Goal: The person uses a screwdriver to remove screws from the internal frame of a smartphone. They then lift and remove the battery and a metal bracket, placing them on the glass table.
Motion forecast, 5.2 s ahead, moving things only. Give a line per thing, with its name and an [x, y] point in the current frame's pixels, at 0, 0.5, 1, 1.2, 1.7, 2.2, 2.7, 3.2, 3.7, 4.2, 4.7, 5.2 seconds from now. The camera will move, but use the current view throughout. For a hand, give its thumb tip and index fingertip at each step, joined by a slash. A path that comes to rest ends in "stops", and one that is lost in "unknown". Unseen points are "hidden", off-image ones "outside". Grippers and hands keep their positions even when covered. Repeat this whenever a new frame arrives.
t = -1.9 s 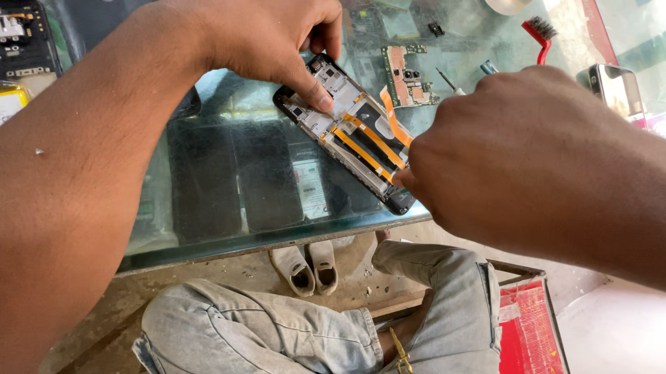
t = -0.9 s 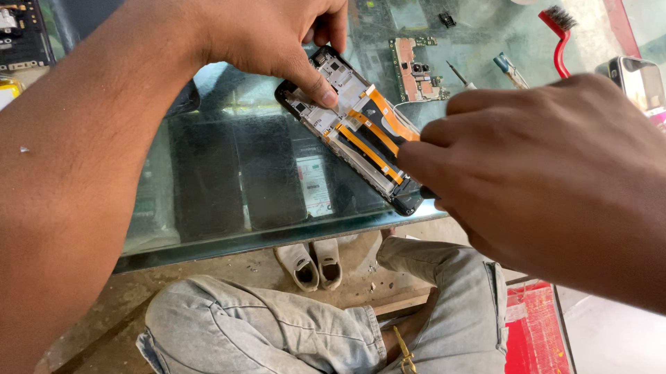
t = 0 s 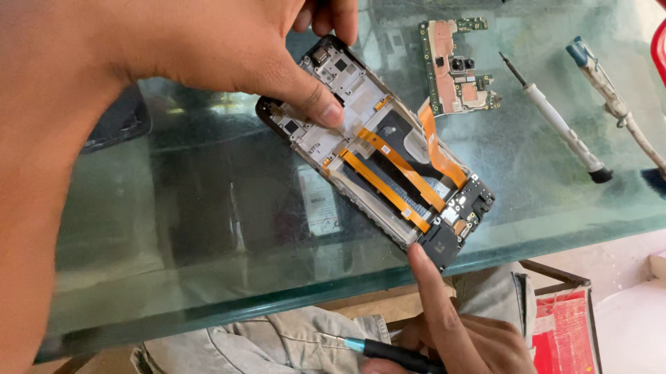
opened smartphone frame with orange ribbon cables: [377, 156] [377, 151] [390, 145] [390, 138] [385, 136] [387, 135] [382, 135] [385, 136] [386, 133] [381, 135] [375, 132] [376, 133]
black and teal screwdriver: [385, 352] [373, 363] [573, 286] [497, 278] [451, 260] [450, 242] [597, 259] [564, 187] [593, 192] [585, 191] [587, 211] [587, 219]
black speaker bracket: [458, 221] [458, 221] [458, 221] [458, 221] [458, 221] [458, 221] [458, 221] [478, 214] [473, 215] [472, 221] [470, 218] [467, 215]
left hand: [333, 118]/[338, 41] [338, 117]/[345, 43] [351, 115]/[361, 28] [350, 111]/[357, 24] [348, 111]/[353, 27] [349, 111]/[350, 29] [342, 102]/[350, 28] [335, 102]/[344, 16] [340, 103]/[350, 23] stops
right hand: [406, 349]/[430, 274] [408, 359]/[398, 309] [534, 291]/[558, 253] [480, 283]/[498, 223] [449, 274]/[429, 214] [452, 280]/[431, 214] [574, 258]/[592, 210] [467, 237]/[528, 218] [426, 250]/[546, 215] [420, 255]/[517, 182] [417, 256]/[527, 228] [415, 253]/[521, 239]

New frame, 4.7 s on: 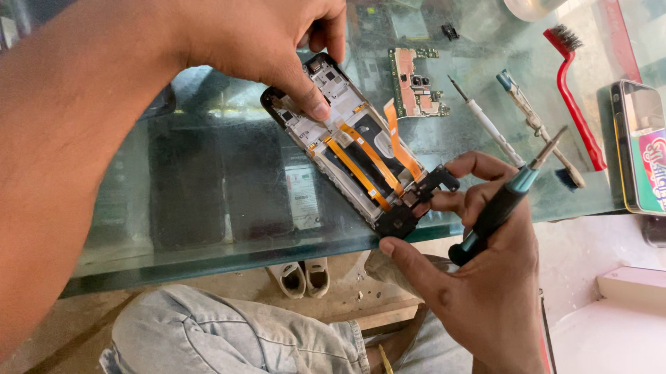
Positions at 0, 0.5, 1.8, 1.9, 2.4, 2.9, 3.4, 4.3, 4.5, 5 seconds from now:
black and teal screwdriver: [506, 201] [510, 209] [498, 190] [494, 190] [486, 194] [489, 209] [487, 217] [466, 198] [467, 200] [472, 206]
black speaker bracket: [416, 201] [417, 202] [402, 203] [399, 204] [397, 206] [393, 205] [396, 204] [382, 189] [388, 177] [343, 129]
left hand: [322, 122]/[328, 63] [321, 122]/[329, 62] [312, 62]/[291, 28] [292, 98]/[283, 57] [363, 260]/[365, 218] [370, 245]/[350, 217] [371, 233]/[354, 208] [350, 209]/[352, 191] [347, 200]/[348, 185] [316, 169]/[319, 171]
right hand: [384, 245]/[465, 216] [384, 244]/[464, 227] [403, 224]/[470, 213] [399, 224]/[468, 216] [385, 222]/[460, 216] [386, 224]/[460, 227] [389, 225]/[462, 240] [396, 224]/[450, 230] stops

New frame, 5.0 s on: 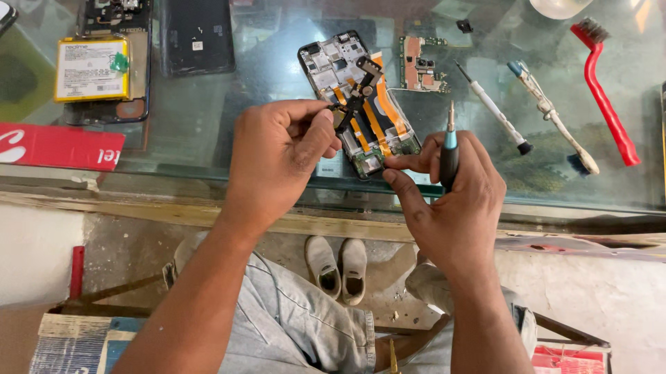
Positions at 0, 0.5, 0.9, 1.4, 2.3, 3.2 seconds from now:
opened smartphone frame with orange ribbon cables: [358, 104] [357, 103] [359, 104] [356, 101] [352, 96] [377, 128]
black and teal screwdriver: [450, 156] [459, 155] [466, 158] [467, 162] [543, 146] [467, 157]
black speaker bracket: [355, 96] [326, 105] [280, 113] [246, 93] stops
left hand: [329, 113]/[337, 123] [293, 125]/[291, 103] [261, 133]/[226, 101] [229, 112]/[217, 96] [334, 154]/[343, 156] [362, 115]/[367, 74]
right hand: [392, 172]/[429, 173] [392, 174]/[435, 175] [393, 172]/[442, 184] [409, 172]/[443, 188] [489, 151]/[496, 166] [459, 165]/[456, 141]

